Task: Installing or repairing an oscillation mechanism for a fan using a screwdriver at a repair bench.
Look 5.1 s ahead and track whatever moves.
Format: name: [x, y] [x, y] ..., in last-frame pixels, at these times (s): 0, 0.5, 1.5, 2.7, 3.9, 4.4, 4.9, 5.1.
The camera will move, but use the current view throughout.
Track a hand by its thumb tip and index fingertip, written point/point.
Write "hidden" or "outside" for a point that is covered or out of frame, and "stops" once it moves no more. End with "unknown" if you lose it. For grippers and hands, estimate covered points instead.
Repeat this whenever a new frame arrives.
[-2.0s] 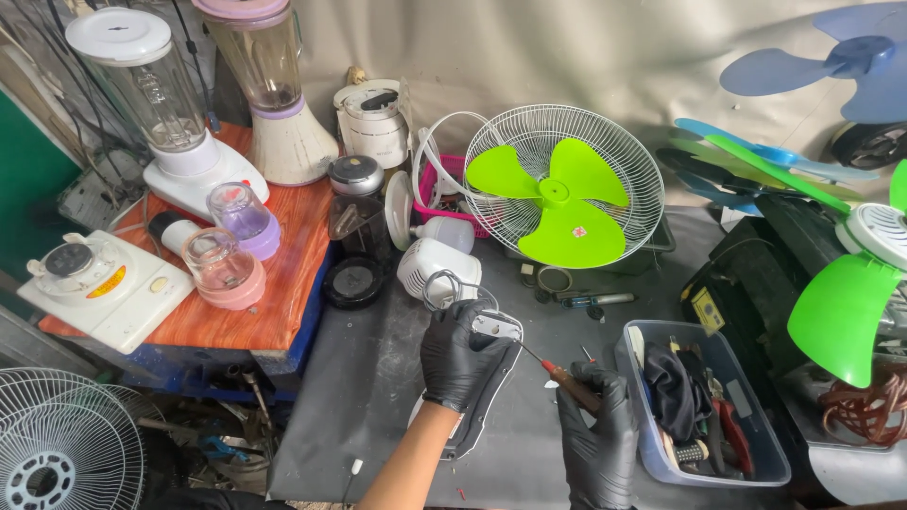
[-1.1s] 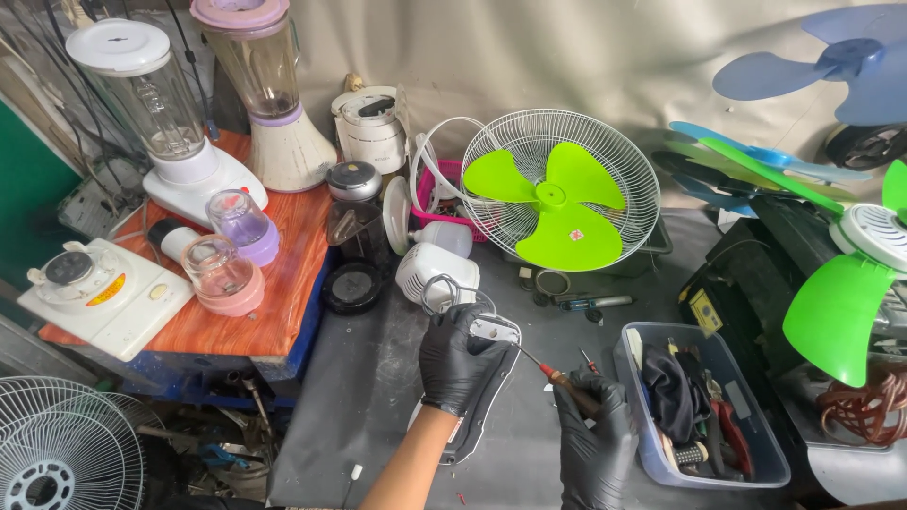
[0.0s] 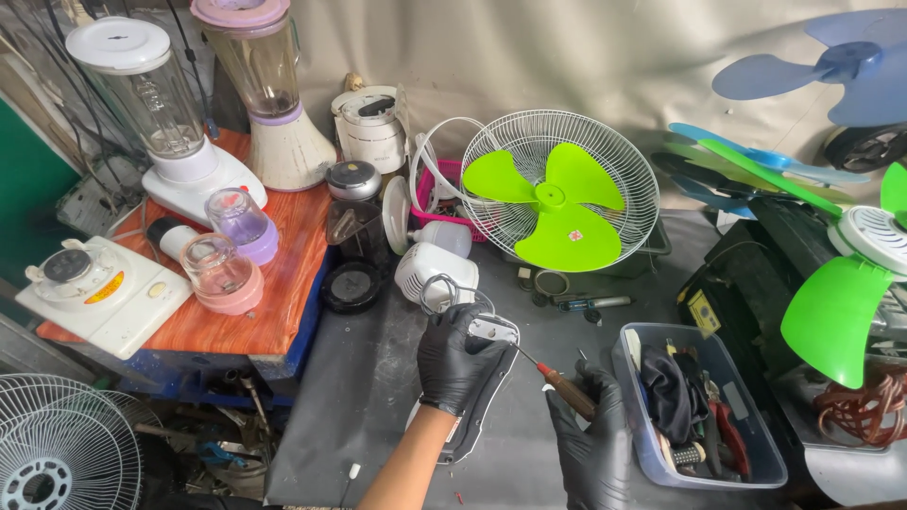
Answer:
right hand: [554, 393]/[580, 372] [556, 390]/[576, 376] [548, 391]/[575, 375] [547, 393]/[569, 376] [547, 391]/[562, 375] [547, 397]/[544, 386] [557, 395]/[552, 385] [549, 384]/[555, 390]

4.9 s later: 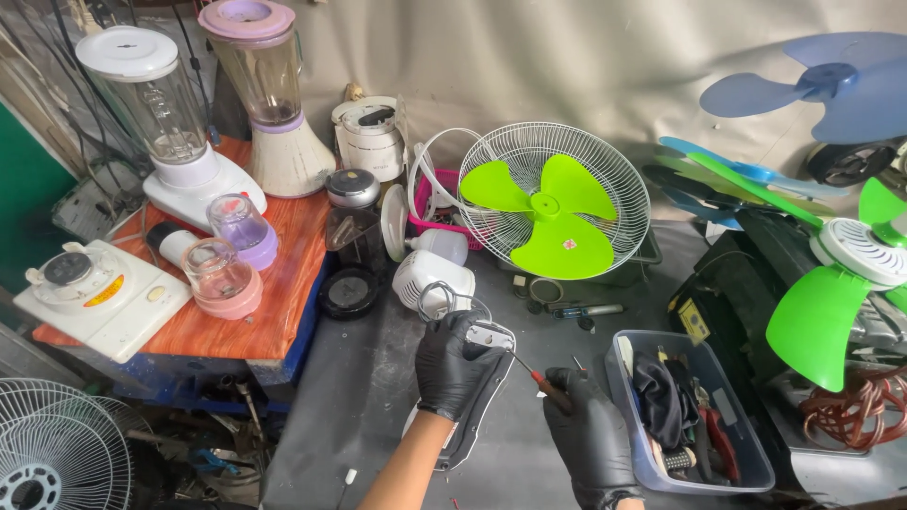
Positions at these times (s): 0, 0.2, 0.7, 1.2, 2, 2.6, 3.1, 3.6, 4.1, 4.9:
right hand: [551, 400]/[546, 389] [543, 389]/[549, 395] [542, 389]/[543, 392] [572, 388]/[553, 383] [542, 382]/[561, 405] [537, 385]/[548, 405] [538, 381]/[556, 400] [552, 384]/[546, 385] [535, 379]/[543, 395] [561, 382]/[550, 383]

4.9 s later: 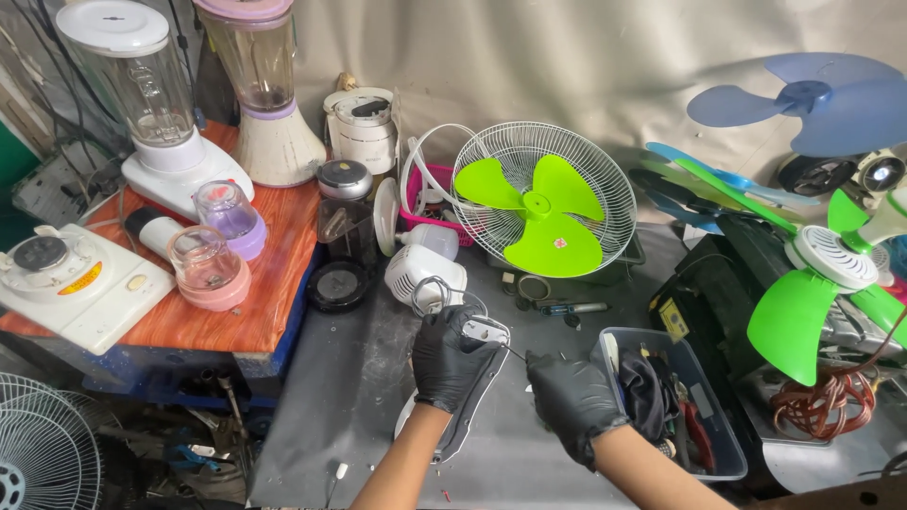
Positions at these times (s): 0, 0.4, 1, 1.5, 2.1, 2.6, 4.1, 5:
right hand: [552, 376]/[541, 376] [531, 377]/[529, 379] [537, 379]/[529, 374] [530, 376]/[540, 388] [529, 378]/[532, 375] [522, 368]/[525, 361] [549, 383]/[537, 363] [542, 389]/[540, 363]

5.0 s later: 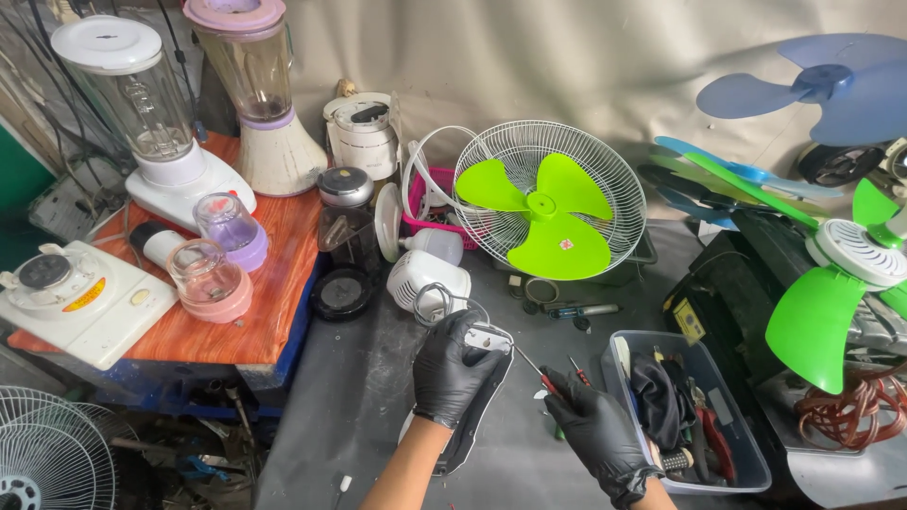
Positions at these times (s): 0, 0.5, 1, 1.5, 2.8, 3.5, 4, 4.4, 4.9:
screwdriver with brown and red handle: [548, 384] [548, 381] [539, 371] [542, 364] stops
right hand: [548, 399]/[546, 371] [551, 393]/[546, 372] [569, 385]/[550, 374] [560, 382]/[552, 377] [568, 378]/[560, 380] [554, 380]/[546, 376] [567, 385]/[548, 367] [560, 380]/[559, 375] [543, 369]/[553, 379]

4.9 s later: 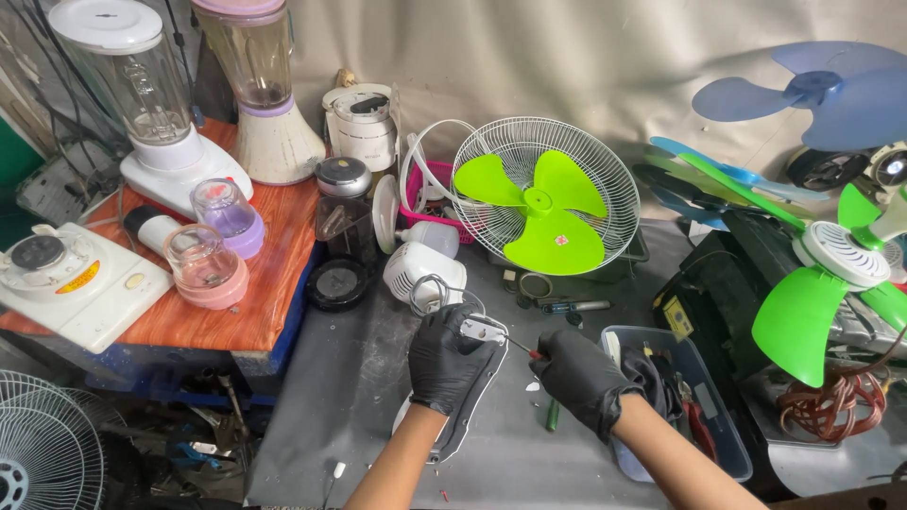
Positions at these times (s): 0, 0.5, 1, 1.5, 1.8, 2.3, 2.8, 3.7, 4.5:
right hand: [536, 360]/[545, 370] [533, 367]/[534, 360] [563, 370]/[534, 349] [574, 367]/[557, 357] [561, 370]/[532, 347] [556, 370]/[524, 343] [556, 370]/[535, 354] [537, 375]/[523, 347] [545, 372]/[528, 348]

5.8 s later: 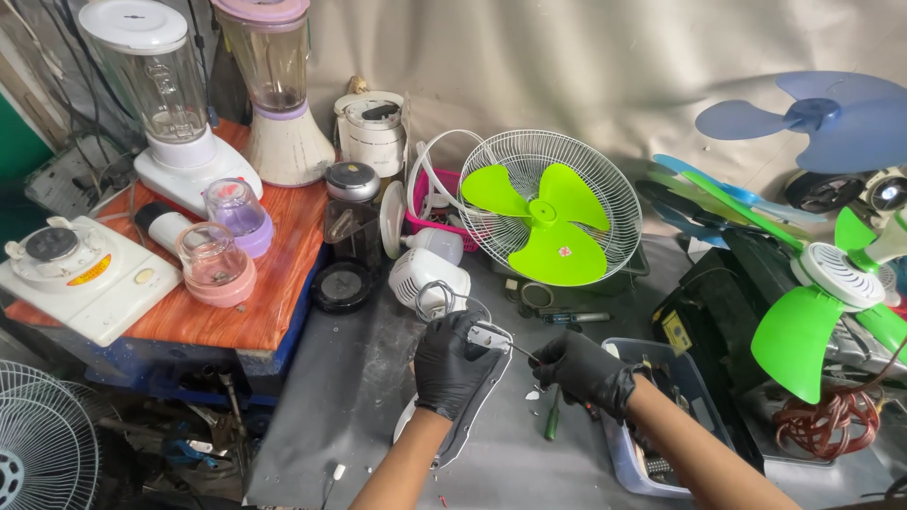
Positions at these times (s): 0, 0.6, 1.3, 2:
right hand: [536, 372]/[537, 362] [560, 375]/[532, 359] [544, 380]/[542, 376] [547, 378]/[518, 346]

